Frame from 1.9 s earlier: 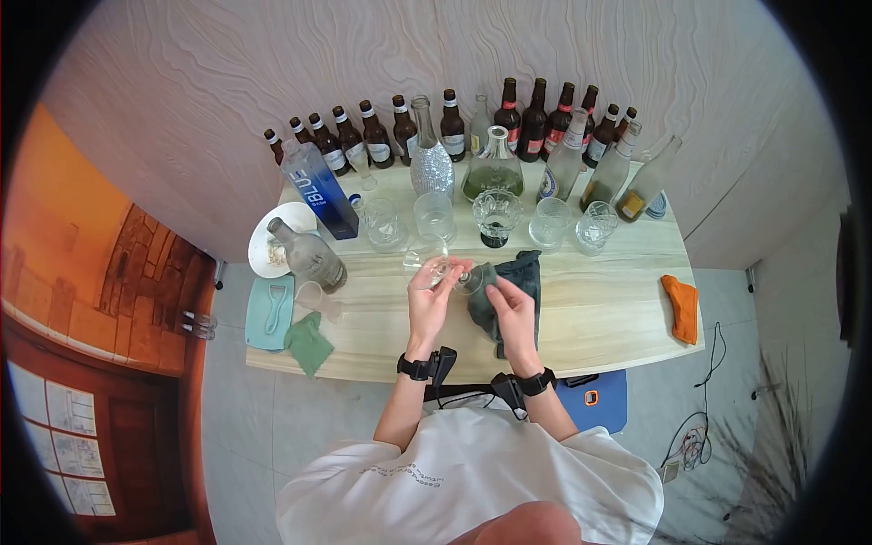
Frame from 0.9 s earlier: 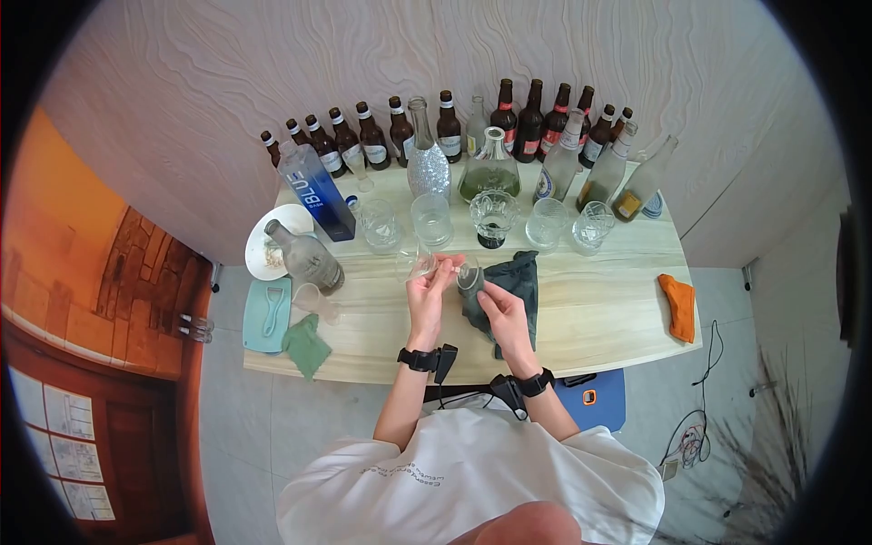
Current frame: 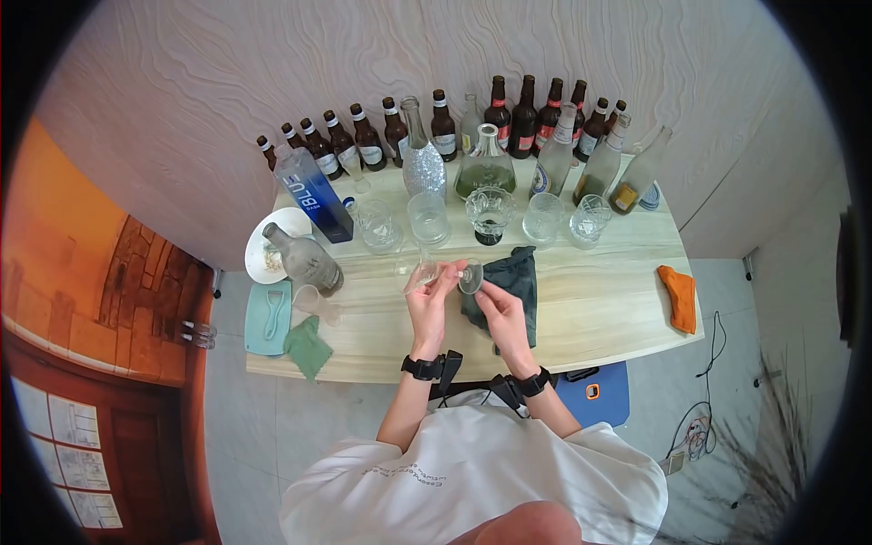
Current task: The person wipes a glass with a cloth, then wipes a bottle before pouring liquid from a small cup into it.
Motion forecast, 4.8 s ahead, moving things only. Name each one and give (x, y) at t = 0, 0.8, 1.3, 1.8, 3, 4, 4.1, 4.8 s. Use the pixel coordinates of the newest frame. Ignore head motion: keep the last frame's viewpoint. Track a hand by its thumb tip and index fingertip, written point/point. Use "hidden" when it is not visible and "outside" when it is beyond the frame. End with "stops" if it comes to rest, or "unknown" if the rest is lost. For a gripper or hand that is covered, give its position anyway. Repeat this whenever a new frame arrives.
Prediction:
left hand: (450, 267)/(451, 267) (444, 266)/(447, 266) (442, 264)/(444, 263) (454, 269)/(458, 266) (448, 283)/(443, 278) (429, 285)/(425, 273) stops
right hand: (476, 296)/(473, 282) (485, 295)/(483, 279) (475, 300)/(472, 285) (481, 293)/(476, 278) (465, 313)/(457, 303) (449, 294)/(444, 287) (446, 296)/(440, 291) (445, 315)/(441, 308)

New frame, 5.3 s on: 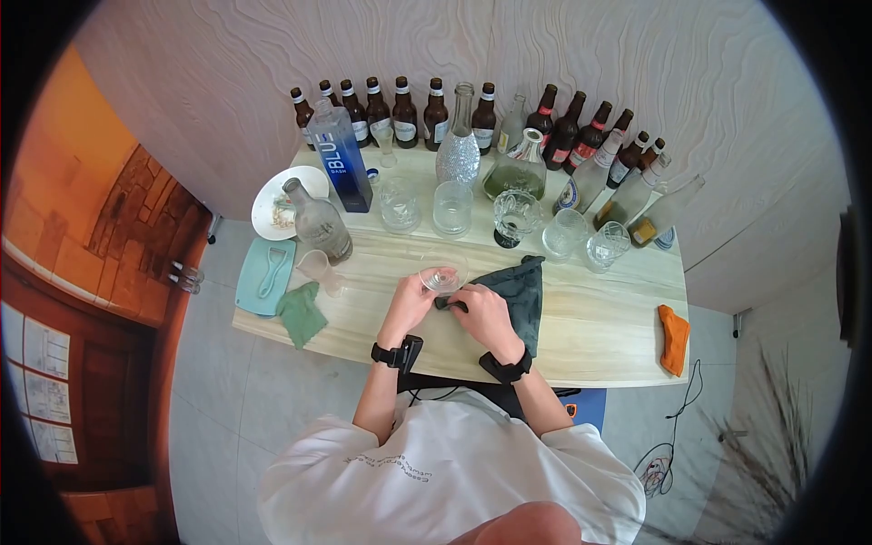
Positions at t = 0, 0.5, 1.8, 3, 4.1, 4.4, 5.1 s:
dark grey-green cloth: (514, 293) (514, 292) (515, 296) (527, 297) (527, 298) (511, 302) (535, 304)
left hand: (440, 286)/(449, 271) (440, 283)/(441, 271) (460, 295)/(433, 232) (472, 289)/(435, 244) (472, 287)/(435, 244) (481, 283)/(436, 246) (478, 285)/(443, 241)
right hand: (455, 309)/(454, 300) (451, 303)/(455, 296) (446, 296)/(456, 294) (467, 282)/(472, 280) (455, 304)/(464, 298) (430, 307)/(437, 300) (472, 286)/(477, 283)

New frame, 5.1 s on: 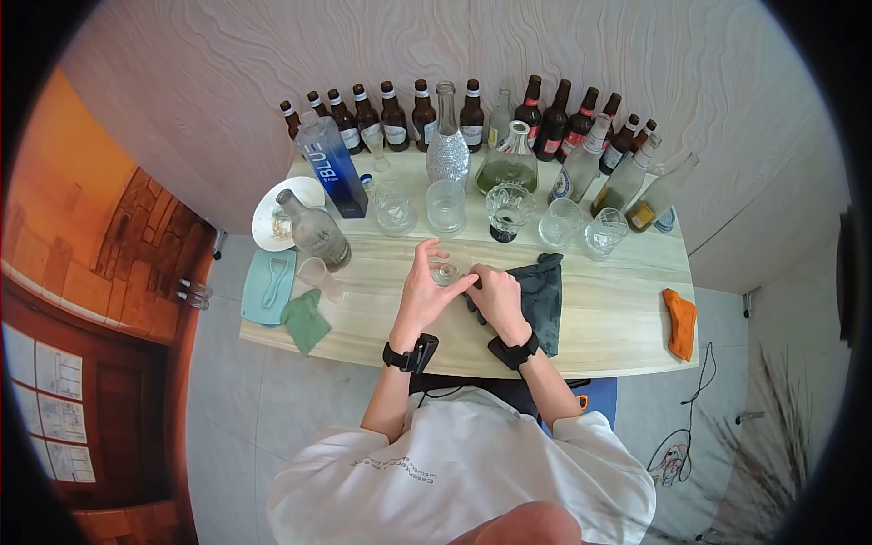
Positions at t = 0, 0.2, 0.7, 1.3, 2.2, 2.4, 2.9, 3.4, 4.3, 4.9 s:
clear stemmed cocktail glass: (446, 271) (445, 271) (448, 270) (448, 270) (453, 263) (476, 263) (655, 234) (649, 248) (642, 248) (642, 248)
dark grey-green cloth: (533, 296) (532, 296) (530, 294) (521, 298) (544, 302) (544, 302) (544, 302) (522, 305) (500, 299) (502, 317)
left hand: (474, 280)/(437, 239) (472, 283)/(439, 239) (475, 277)/(438, 237) (474, 277)/(436, 237) (482, 270)/(447, 225) (504, 278)/(473, 223) (521, 310)/(521, 258) (476, 303)/(477, 292) (509, 320)/(506, 294) (495, 311)/(492, 281)
right hand: (470, 283)/(474, 279) (464, 276)/(469, 273) (461, 284)/(469, 281) (453, 294)/(462, 295) (466, 280)/(468, 269) (482, 273)/(482, 258) (632, 241)/(637, 237) (638, 248)/(640, 251) (634, 265)/(654, 260) (535, 269)/(533, 260)

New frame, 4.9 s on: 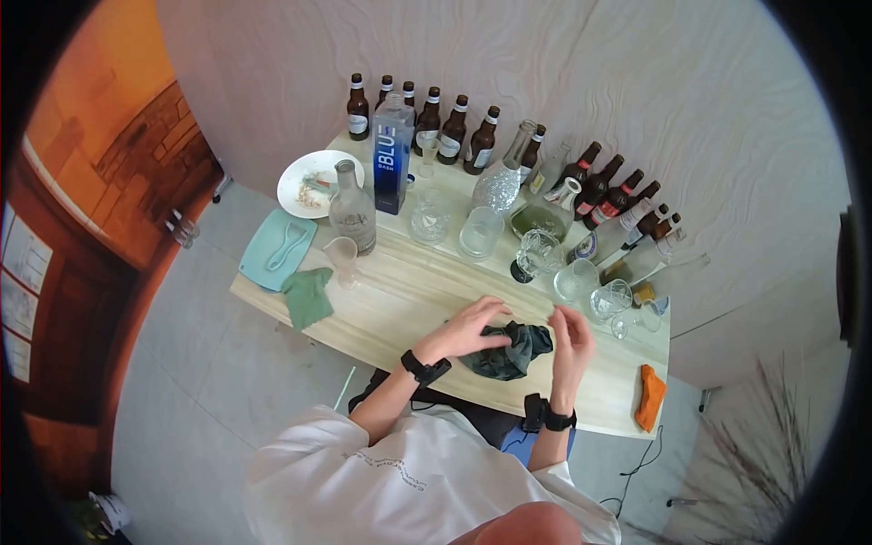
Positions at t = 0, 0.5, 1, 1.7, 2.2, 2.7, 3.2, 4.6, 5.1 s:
dark grey-green cloth: (504, 350) (483, 347) stops
frosted clear glass bottle: (352, 211) (352, 211) (355, 211) (361, 210) (393, 195) (454, 202) (526, 252) (486, 252) (489, 264)
left hand: (503, 342)/(508, 314) (468, 251)/(472, 254) (464, 244)/(465, 253) (461, 238)/(465, 244) (435, 232)/(455, 235) (415, 222)/(460, 223) (480, 281)/(509, 260) (478, 275)/(495, 254) (474, 275)/(491, 253)
right hand: (556, 315)/(555, 307) (362, 232)/(374, 189) (341, 239)/(353, 189) (347, 238)/(361, 189) (373, 220)/(400, 165) (429, 223)/(465, 176) (503, 270)/(555, 226) (469, 298)/(518, 261) (479, 312)/(521, 278)

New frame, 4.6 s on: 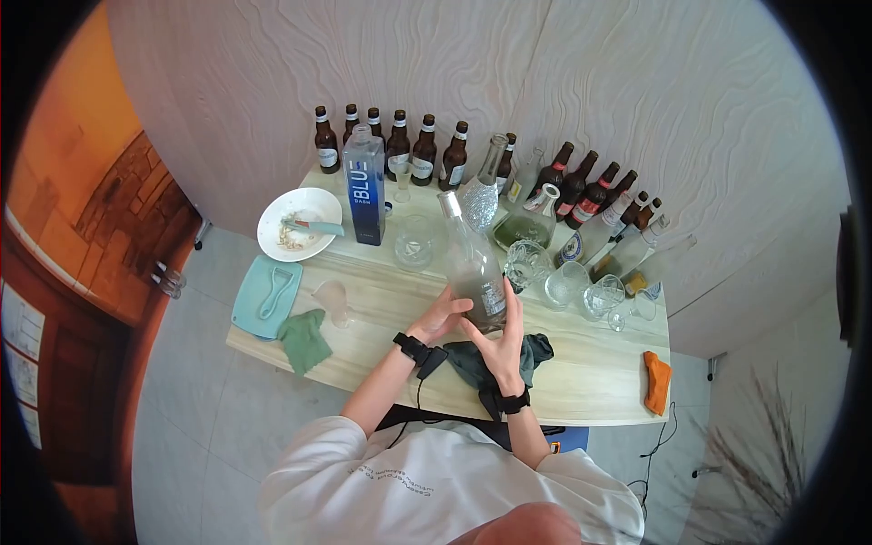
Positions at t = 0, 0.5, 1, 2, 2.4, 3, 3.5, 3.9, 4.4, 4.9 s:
frosted clear glass bottle: (474, 272) (479, 284) (475, 280) (474, 277) (474, 277) (473, 276) (473, 277) (470, 272) (523, 292) (535, 303)
left hand: (470, 298)/(483, 272) (465, 299)/(479, 272) (462, 294)/(477, 271) (457, 290)/(482, 270) (455, 288)/(482, 271) (455, 287)/(481, 272) (456, 288)/(481, 271) (453, 284)/(473, 269) (511, 303)/(523, 277) (521, 320)/(533, 295)
right hand: (463, 322)/(507, 278) (476, 334)/(512, 294) (481, 329)/(511, 283) (480, 323)/(507, 278) (481, 323)/(507, 277) (480, 322)/(506, 276) (479, 323)/(506, 277) (470, 322)/(504, 279) (510, 338)/(549, 305) (524, 354)/(562, 321)

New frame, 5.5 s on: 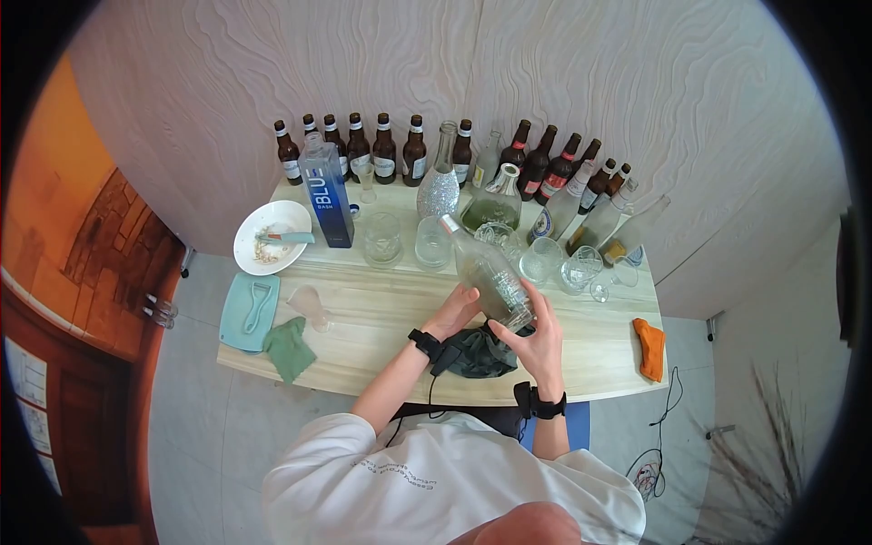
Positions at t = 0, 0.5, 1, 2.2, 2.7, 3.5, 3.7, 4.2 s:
frosted clear glass bottle: (490, 277) (488, 276) (488, 277) (487, 273) (539, 288) (548, 296) stops
left hand: (473, 290)/(492, 268) (467, 287)/(493, 269) (467, 287)/(494, 270) (472, 283)/(489, 267) (535, 304)/(543, 278) (537, 306)/(549, 290) (533, 304)/(546, 290) (531, 301)/(548, 290)
right hand: (494, 324)/(523, 280) (494, 321)/(522, 274) (494, 322)/(522, 273) (486, 322)/(518, 283) (526, 337)/(566, 308) (547, 341)/(578, 309) (545, 338)/(575, 306) (547, 334)/(578, 299)

